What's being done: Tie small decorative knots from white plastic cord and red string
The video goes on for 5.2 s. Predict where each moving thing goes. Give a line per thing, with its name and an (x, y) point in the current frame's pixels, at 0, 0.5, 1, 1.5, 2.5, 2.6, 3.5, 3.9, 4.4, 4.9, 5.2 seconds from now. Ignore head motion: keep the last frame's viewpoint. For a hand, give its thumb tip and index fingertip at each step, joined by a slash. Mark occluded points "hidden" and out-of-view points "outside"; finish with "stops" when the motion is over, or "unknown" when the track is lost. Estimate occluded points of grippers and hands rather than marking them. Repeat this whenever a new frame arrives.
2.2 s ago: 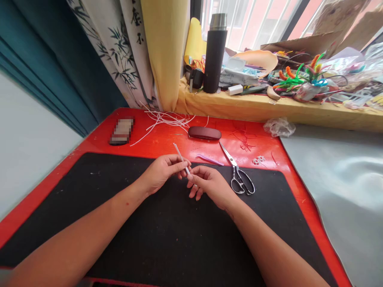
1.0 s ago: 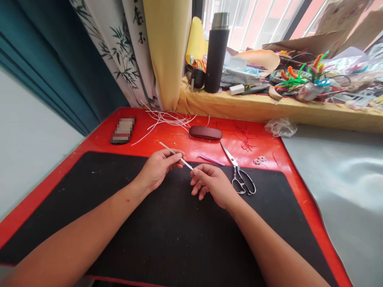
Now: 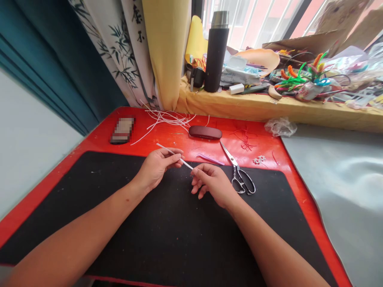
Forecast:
short white plastic cord: (176, 155) (176, 156) (175, 155) (172, 150) (175, 154) (175, 154) (183, 159) stops
left hand: (184, 155)/(182, 154) (183, 154)/(181, 152) (181, 155)/(181, 153) (179, 149)/(176, 147) (181, 153)/(180, 150) (182, 153)/(180, 151) (192, 166)/(191, 164) (191, 164)/(191, 164) stops

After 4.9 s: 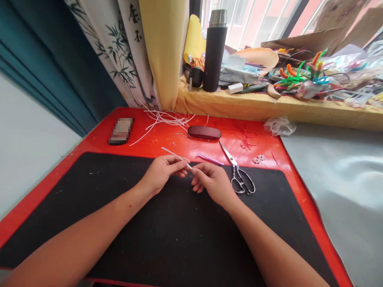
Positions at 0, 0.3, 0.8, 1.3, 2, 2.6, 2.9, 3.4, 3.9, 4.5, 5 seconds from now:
short white plastic cord: (180, 159) (180, 158) (175, 152) (176, 153) (177, 155) (175, 153) (175, 153) (176, 154) (182, 160) stops
left hand: (190, 163)/(189, 164) (189, 162)/(188, 164) (183, 154)/(182, 156) (183, 155)/(183, 157) (181, 156)/(182, 158) (182, 154)/(182, 155) (184, 155)/(183, 156) (184, 155)/(183, 157) (191, 164)/(191, 164) stops
right hand: (190, 168)/(192, 176) (189, 169)/(192, 176) (197, 161)/(192, 168) (195, 165)/(193, 170) (196, 164)/(193, 169) (197, 163)/(197, 167) (195, 164)/(197, 169) (199, 160)/(197, 166) (192, 166)/(193, 172) stops

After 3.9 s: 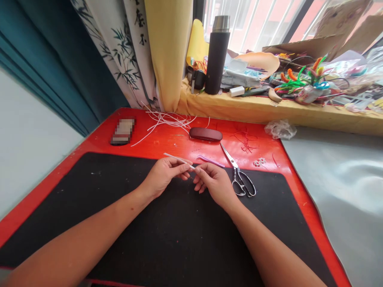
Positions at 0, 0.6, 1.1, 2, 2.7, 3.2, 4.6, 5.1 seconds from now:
short white plastic cord: (184, 161) (183, 161) (181, 162) (181, 163) (184, 161) (185, 159) (196, 175) (196, 177)
left hand: (193, 165)/(192, 166) (192, 164)/(192, 166) (192, 165)/(192, 166) (192, 166)/(190, 167) (194, 169)/(193, 168) (191, 163)/(191, 168) (199, 183)/(197, 189) (200, 182)/(199, 189)

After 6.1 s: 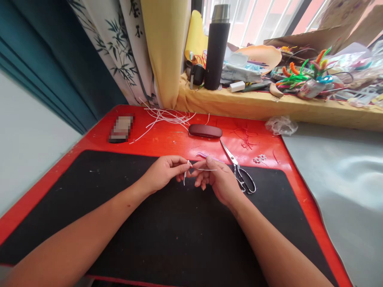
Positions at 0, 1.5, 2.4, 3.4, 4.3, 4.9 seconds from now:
short white plastic cord: (191, 166) (193, 172) (191, 177) (187, 180) stops
left hand: (193, 167)/(190, 170) (194, 171)/(192, 174) (197, 175)/(192, 183) (194, 175)/(189, 184) (193, 178)/(190, 184) (195, 179)/(189, 186)
right hand: (206, 156)/(194, 167) (193, 171)/(194, 175) (190, 175)/(194, 172) (190, 176)/(190, 171) (190, 175)/(191, 174) (190, 175)/(192, 176)

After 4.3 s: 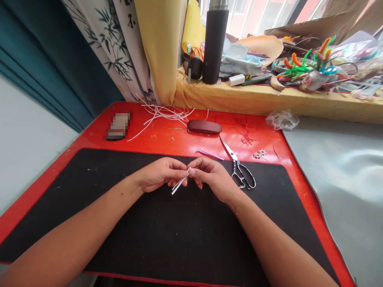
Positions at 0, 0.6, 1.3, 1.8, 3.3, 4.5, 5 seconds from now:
short white plastic cord: (184, 177) (185, 178) (185, 176) (185, 176) (185, 176) (187, 169) (189, 166)

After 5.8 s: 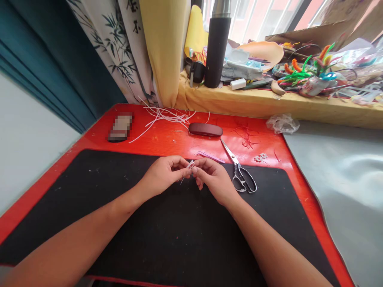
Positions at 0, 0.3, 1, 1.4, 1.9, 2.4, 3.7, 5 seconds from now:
short white plastic cord: (190, 167) (191, 168) (192, 171) (191, 171) (190, 172) (192, 173) (192, 178) (190, 181)
left hand: (194, 171)/(190, 172) (194, 173)/(192, 174) (194, 174)/(194, 178) (193, 176)/(194, 181) (193, 176)/(194, 182) (193, 176)/(194, 183) (200, 175)/(197, 185) (197, 173)/(198, 184)

